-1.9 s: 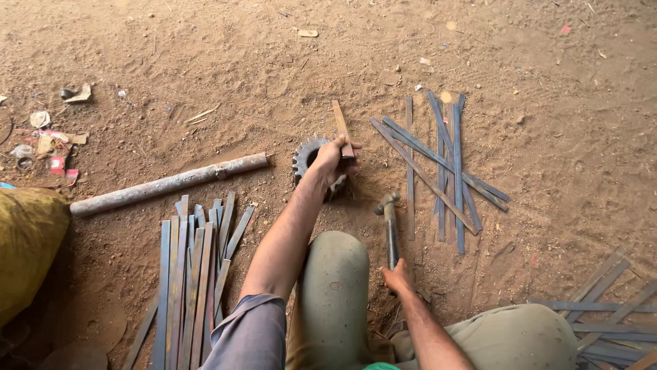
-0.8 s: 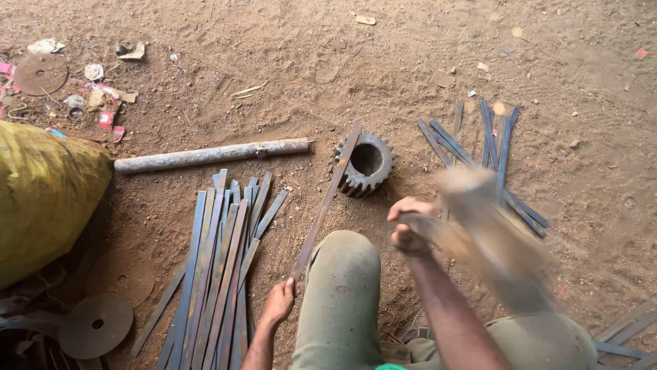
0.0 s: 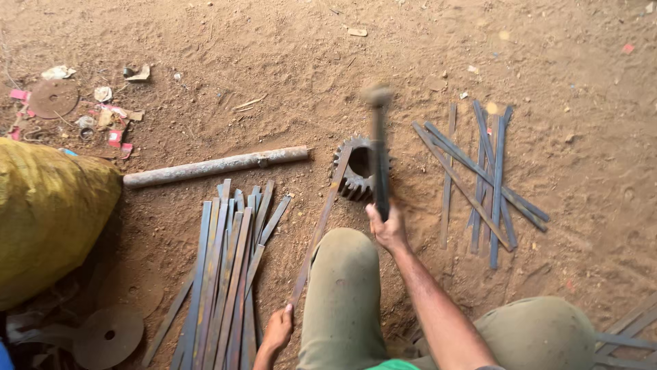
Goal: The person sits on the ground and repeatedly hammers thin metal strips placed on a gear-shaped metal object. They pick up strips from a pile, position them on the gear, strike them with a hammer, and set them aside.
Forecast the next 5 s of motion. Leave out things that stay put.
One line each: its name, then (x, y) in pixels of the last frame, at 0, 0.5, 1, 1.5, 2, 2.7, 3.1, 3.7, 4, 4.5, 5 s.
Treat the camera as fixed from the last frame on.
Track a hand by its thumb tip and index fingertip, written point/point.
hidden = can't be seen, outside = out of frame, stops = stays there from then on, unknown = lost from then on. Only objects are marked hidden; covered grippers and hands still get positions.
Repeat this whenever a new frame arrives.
ball-peen hammer with dark handle: (380, 152) (416, 237) (403, 238) (422, 245) (531, 242) (425, 235) (408, 241) (424, 255) (424, 255) (424, 255) (405, 249)
thin rusty metal strip: (321, 224) (345, 184) (384, 127) (362, 136) (371, 131) (373, 135) (392, 126) (400, 163) (420, 152) (420, 142) (380, 144)
left hand: (291, 301)/(293, 320) (330, 220)/(330, 237) (383, 141)/(395, 154) (352, 181)/(364, 197) (349, 192)/(348, 207) (358, 191)/(352, 199) (388, 145)/(400, 153) (393, 246)/(394, 246) (355, 183)/(356, 168) (331, 189)/(321, 185) (369, 167)/(377, 178)
right hand: (368, 204)/(371, 203) (403, 268)/(408, 274) (400, 266)/(408, 267) (401, 267)/(407, 270) (442, 208)/(455, 205) (417, 269)/(432, 261) (405, 276)/(421, 262) (398, 204)/(396, 214) (435, 207)/(438, 208) (515, 152)/(534, 135) (392, 280)/(409, 262)

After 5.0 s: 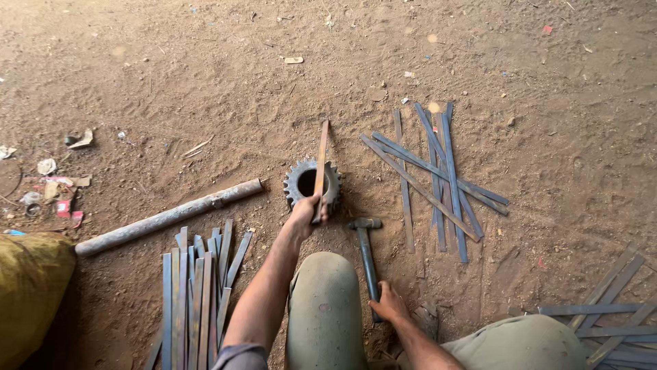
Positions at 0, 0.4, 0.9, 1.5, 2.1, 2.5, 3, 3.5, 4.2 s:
ball-peen hammer with dark handle: (369, 265) (369, 253) (374, 238) (329, 208) (338, 196) (330, 194) (342, 185) (357, 224) (394, 259)
thin rusty metal strip: (321, 168) (330, 143) (317, 164) (315, 167) (313, 179) (304, 212) (301, 240) (301, 248) (330, 154)
left hand: (316, 193)/(326, 202) (327, 161)/(341, 169) (305, 217)/(309, 221) (304, 230)/(308, 243) (303, 249)/(306, 257) (298, 302)/(302, 300) (295, 333)/(301, 329) (292, 348)/(290, 351) (328, 165)/(350, 175)
right hand: (366, 299)/(380, 277) (370, 294)/(384, 275) (372, 274)/(380, 280) (348, 247)/(356, 251) (352, 239)/(358, 243) (342, 243)/(347, 242) (352, 235)/(354, 235) (361, 257)/(361, 263) (386, 276)/(389, 285)

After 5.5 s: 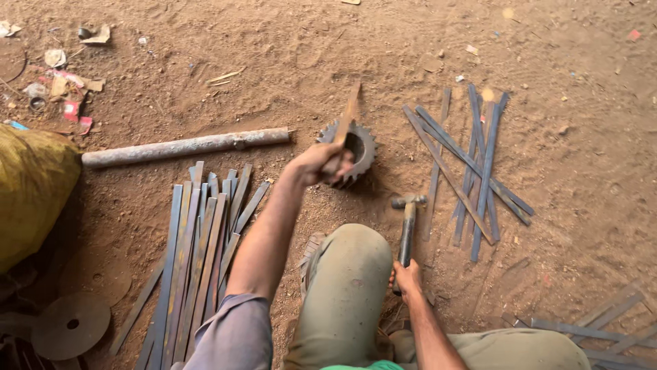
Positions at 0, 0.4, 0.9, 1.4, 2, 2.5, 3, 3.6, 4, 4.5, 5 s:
ball-peen hammer with dark handle: (407, 236) (458, 181) (393, 180) (411, 252) (401, 242) (489, 208) (412, 168) (390, 190) (415, 234) (409, 234) (407, 232)
thin rusty metal strip: (346, 121) (335, 118) (343, 121) (354, 126) (359, 111) (333, 171) (330, 196) (321, 201) (341, 169) (367, 95) (349, 128)
left hand: (339, 141)/(348, 156) (310, 184)/(310, 202) (315, 182)/(314, 201) (344, 149)/(361, 160) (356, 137)/(367, 144) (299, 248)/(296, 258) (304, 279)/(292, 269) (283, 285)/(281, 292) (324, 211)/(320, 218) (337, 141)/(352, 149) (347, 153)/(357, 158)
right hand: (391, 260)/(395, 264) (403, 215)/(407, 211) (387, 242)/(398, 236) (399, 271)/(400, 273) (386, 254)/(389, 258) (430, 216)/(431, 209) (396, 231)/(399, 229) (379, 236)/(380, 235) (394, 259)/(401, 262) (391, 262)/(404, 263) (392, 264)/(403, 268)

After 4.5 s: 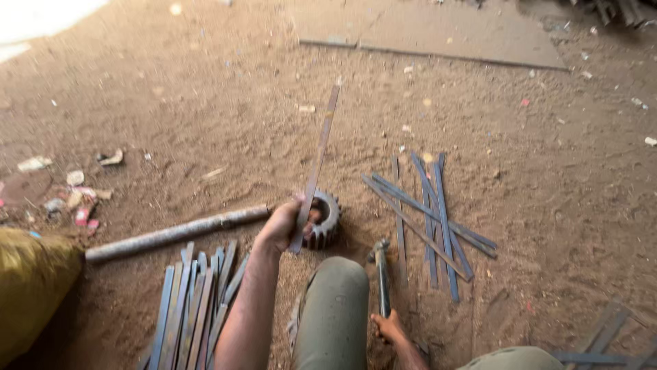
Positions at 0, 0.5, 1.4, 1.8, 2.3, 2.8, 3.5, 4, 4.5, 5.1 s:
ball-peen hammer with dark handle: (383, 281) (382, 279) (382, 287) (365, 251) (349, 215) (338, 226) (390, 285) (387, 286) (386, 280) (344, 233)
thin rusty metal strip: (318, 161) (315, 190) (311, 185) (312, 187) (316, 193) (320, 196) (335, 175) (334, 174) (325, 196) (318, 231)
left hand: (298, 199)/(313, 205) (316, 211)/(324, 214) (317, 205)/(330, 208) (314, 248)/(317, 260) (311, 252)/(314, 266) (315, 257)/(314, 272) (336, 183)/(349, 193) (331, 183)/(349, 187) (318, 235)/(318, 248) (302, 303)/(303, 305)
right hand: (369, 310)/(383, 310) (371, 313)/(383, 317) (372, 314)/(378, 317) (362, 293)/(371, 292) (349, 259)/(355, 260) (344, 261)/(353, 255) (376, 303)/(384, 314) (376, 306)/(377, 311) (373, 304)/(379, 310) (348, 271)/(358, 267)

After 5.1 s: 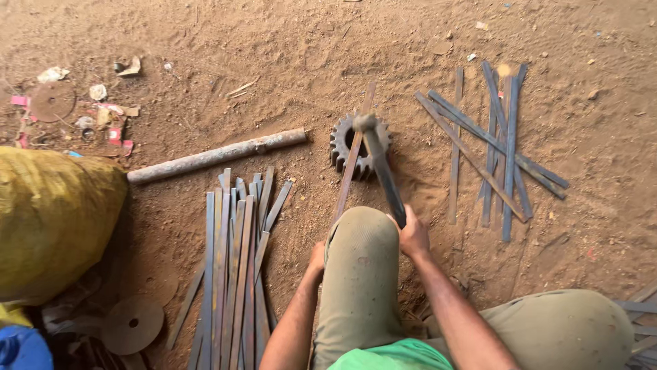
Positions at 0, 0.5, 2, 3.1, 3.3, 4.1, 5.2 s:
ball-peen hammer with dark handle: (382, 171) (392, 145) (427, 215) (385, 181) (403, 154) (392, 157) (412, 207)
thin rusty metal strip: (350, 166) (343, 193) (364, 129) (369, 121) (364, 125) (354, 157) (342, 191)
left hand: (333, 240)/(335, 241) (319, 271)/(323, 281) (356, 167)/(361, 171) (348, 188)/(348, 199) (346, 198)/(346, 205) (341, 232)/(343, 235) (317, 268)/(316, 274)
right hand: (386, 214)/(397, 208) (393, 198)/(402, 186) (416, 249)/(423, 248) (389, 223)/(401, 213) (396, 212)/(401, 213) (389, 206)/(393, 207) (396, 246)/(400, 259)

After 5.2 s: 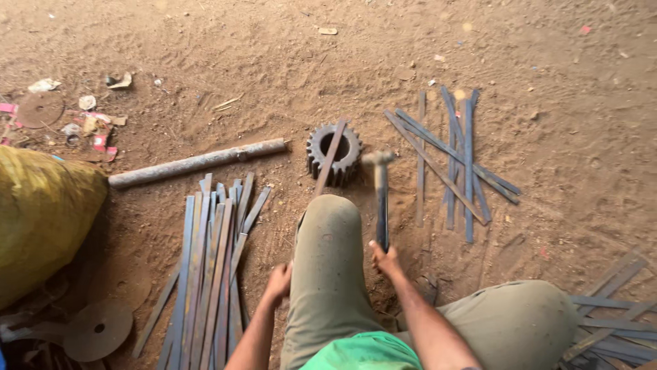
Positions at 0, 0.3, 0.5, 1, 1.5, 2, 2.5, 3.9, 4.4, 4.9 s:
ball-peen hammer with dark handle: (382, 202) (400, 213) (407, 217) (404, 223) (398, 209) (351, 165) (404, 214) (448, 173) (397, 173) (401, 213)
thin rusty metal strip: (319, 190) (337, 136) (343, 124) (345, 113) (335, 138) (339, 124) (339, 138) (333, 162) (339, 159) (349, 119)
left hand: (293, 261)/(294, 269) (326, 174)/(334, 194) (336, 134)/(354, 153) (340, 117)/(355, 127) (332, 164)/(343, 172) (328, 193)/(332, 205) (332, 191)/(338, 203) (313, 212)/(309, 214) (317, 218)/(312, 220) (346, 135)/(358, 141)
right hand: (368, 239)/(372, 252) (391, 237)/(395, 239) (394, 238)/(397, 243) (396, 234)/(397, 244) (388, 237)/(398, 232) (363, 200)/(369, 179) (398, 245)/(413, 219) (390, 185)/(399, 177) (382, 219)/(389, 223) (394, 244)/(402, 243)

